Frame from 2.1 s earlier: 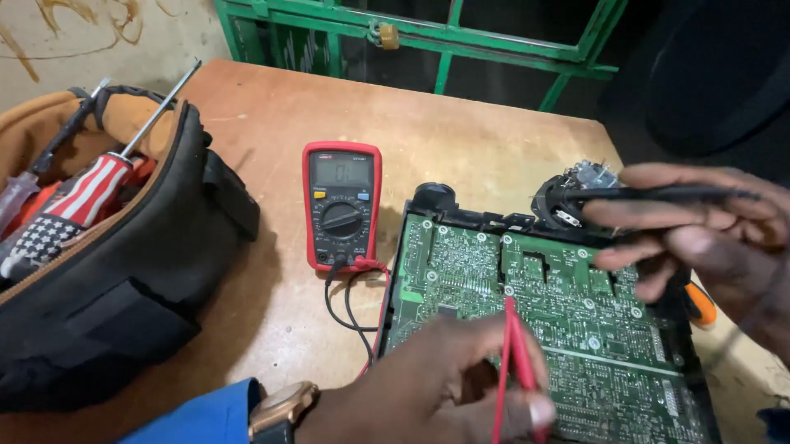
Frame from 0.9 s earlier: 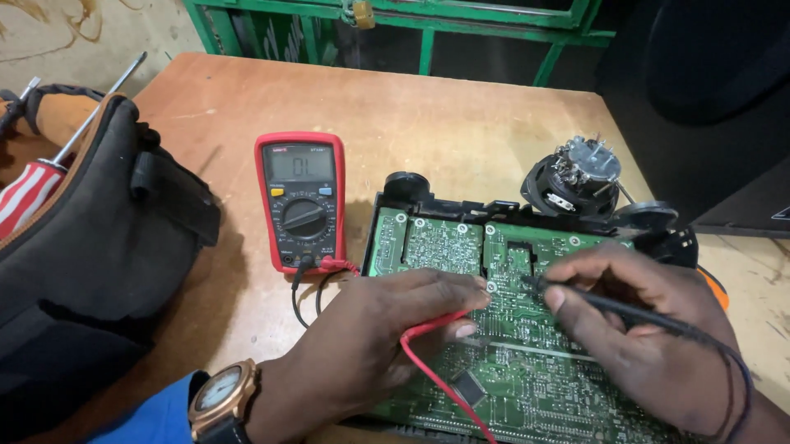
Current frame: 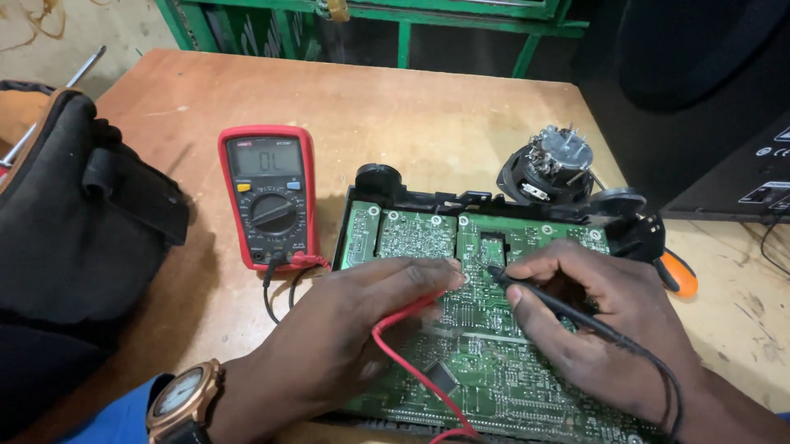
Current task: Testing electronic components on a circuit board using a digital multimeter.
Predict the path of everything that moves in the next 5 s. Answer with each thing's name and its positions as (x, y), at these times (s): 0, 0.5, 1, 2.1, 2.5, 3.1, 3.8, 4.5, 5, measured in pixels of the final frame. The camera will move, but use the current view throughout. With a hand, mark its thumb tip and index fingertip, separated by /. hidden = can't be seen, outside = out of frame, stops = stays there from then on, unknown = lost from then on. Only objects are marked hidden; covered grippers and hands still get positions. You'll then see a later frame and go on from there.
red multimeter probe: (422, 303) (418, 300) (420, 303) (424, 313) (425, 332) (432, 322) stops
black multimeter probe: (555, 306) (553, 323) (553, 325) (608, 287) (581, 330) (581, 328) (580, 319) (583, 323) (588, 328)
left hand: (434, 320)/(459, 280) (432, 313)/(458, 278) (430, 314)/(458, 283) (443, 326)/(466, 284) (451, 339)/(473, 298) (452, 337)/(474, 301) (446, 332)/(469, 298) stops
right hand: (513, 291)/(509, 278) (510, 309)/(511, 300) (505, 314)/(512, 307) (547, 281)/(540, 262) (536, 324)/(517, 301) (533, 326)/(515, 296) (536, 319)/(524, 290) (540, 325)/(526, 298) (543, 326)/(528, 302)

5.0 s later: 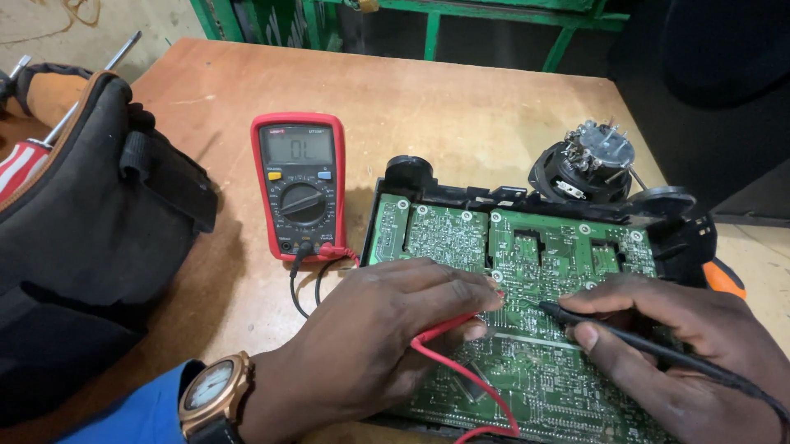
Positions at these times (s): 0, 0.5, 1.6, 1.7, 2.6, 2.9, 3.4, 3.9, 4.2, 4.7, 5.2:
red multimeter probe: (456, 322) (457, 324) (458, 321) (458, 321) (460, 315) (461, 316) (462, 315) (464, 316) (463, 316) (462, 334) (521, 357)
black multimeter probe: (622, 337) (624, 335) (627, 331) (627, 326) (628, 337) (625, 337) (624, 338) (627, 331) (626, 332) (674, 292) (670, 357)
left hand: (477, 335)/(502, 301) (481, 336)/(503, 306) (485, 332)/(501, 302) (482, 333)/(503, 305) (481, 327)/(499, 291) (480, 330)/(502, 293) (478, 328)/(501, 293) (488, 333)/(501, 301) (488, 332)/(502, 300) (488, 346)/(511, 310) (553, 377)/(571, 341)
right hand: (573, 332)/(557, 306) (576, 325)/(557, 307) (576, 324)/(561, 306) (576, 315)/(556, 299) (580, 324)/(560, 305) (575, 326)/(557, 309) (580, 329)/(558, 309) (580, 319)/(559, 303) (580, 317)/(556, 301) (642, 266)/(597, 247) (594, 341)/(566, 317)

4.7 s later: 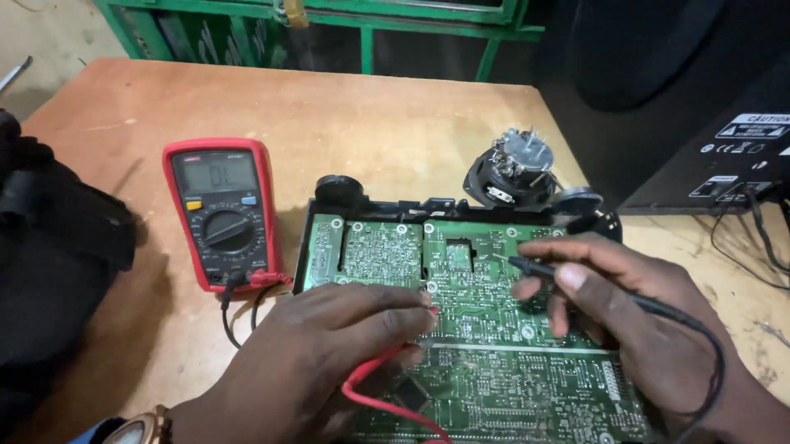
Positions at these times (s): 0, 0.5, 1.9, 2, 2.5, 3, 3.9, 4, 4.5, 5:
red multimeter probe: (390, 352) (442, 370) (434, 416) (434, 416) (428, 415) (477, 356) (475, 357) (475, 357) (474, 357) (472, 368)
black multimeter probe: (590, 286) (590, 348) (582, 357) (582, 357) (581, 358) (582, 356) (577, 357) stops
left hand: (415, 361)/(437, 322) (470, 386)/(489, 348) (454, 432)/(483, 373) (451, 424)/(482, 373) (442, 434)/(477, 373) (440, 433)/(477, 372) (444, 432)/(479, 375) (442, 434)/(477, 374) outside/(483, 368) (444, 417)/(469, 380)
right hand: (560, 264)/(524, 248) (523, 340)/(500, 319) (524, 342)/(499, 322) (522, 343)/(498, 324) (523, 346)/(500, 327) (524, 346)/(500, 327) (522, 351)/(499, 328) (523, 348)/(500, 328) (524, 349)/(497, 332) (527, 352)/(501, 317)

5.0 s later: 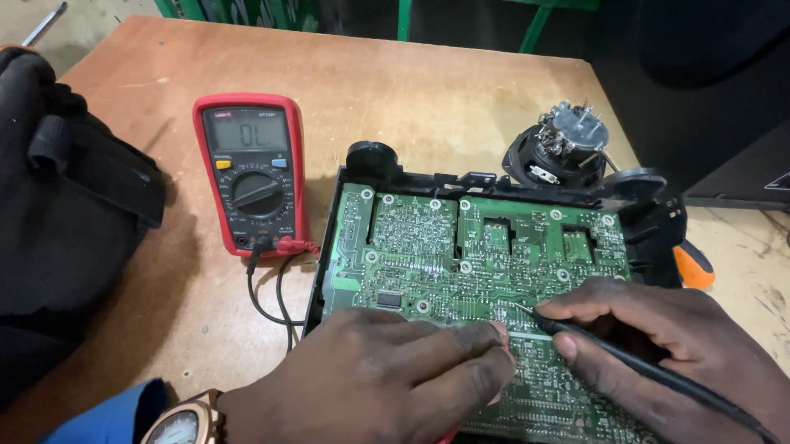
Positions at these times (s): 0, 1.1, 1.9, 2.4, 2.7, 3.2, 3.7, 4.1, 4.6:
left hand: (474, 402)/(503, 365) outside/(514, 359) (476, 402)/(507, 361) outside/(514, 362) (486, 422)/(506, 374) (484, 406)/(505, 367) (483, 420)/(506, 366) (486, 416)/(502, 367) (481, 412)/(500, 364)

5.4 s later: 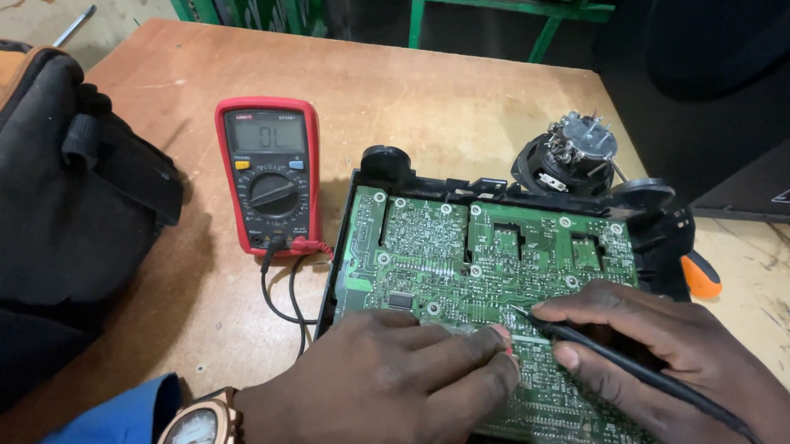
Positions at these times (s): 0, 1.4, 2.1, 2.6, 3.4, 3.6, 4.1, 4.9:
red multimeter probe: (509, 350) (520, 360) (523, 366) (527, 384) (523, 394) (525, 393) (526, 395) (554, 337)
black multimeter probe: (609, 354) (636, 382) (665, 350) (653, 359) (649, 361) (650, 360) (648, 356) (646, 263)
left hand: (492, 410)/(508, 371) (494, 396)/(512, 381) (552, 377)/(563, 322) (556, 415)/(572, 332) (555, 395)/(560, 348) (556, 395)/(560, 349) (555, 400)/(561, 350) (537, 424)/(556, 350)
right hand: (557, 352)/(526, 307) (581, 382)/(543, 330) (599, 332)/(590, 306) (589, 347)/(577, 315) (590, 347)/(567, 318) (588, 345)/(570, 322) (591, 342)/(568, 319) (611, 265)/(609, 237)

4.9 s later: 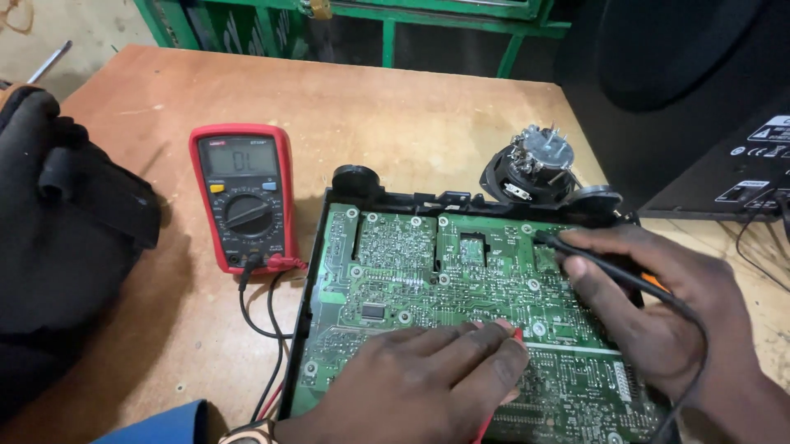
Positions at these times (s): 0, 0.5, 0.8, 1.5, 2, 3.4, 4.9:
red multimeter probe: (517, 335) (515, 336) (515, 336) (516, 337) (505, 322) (496, 318) (499, 318)
black multimeter probe: (599, 263) (592, 265) (593, 265) (593, 271) (593, 272) (591, 274) (615, 342)
left hand: (504, 417)/(520, 347) (526, 426)/(523, 346) (531, 442)/(526, 347) outside/(526, 347) outside/(513, 333) (509, 430)/(501, 331) (501, 389)/(501, 333)
right hand: (568, 266)/(566, 240) (552, 258)/(555, 248) (553, 257)/(550, 250) (551, 264)/(547, 252) (554, 268)/(547, 251) (555, 270)/(544, 250) (559, 333)/(566, 325)

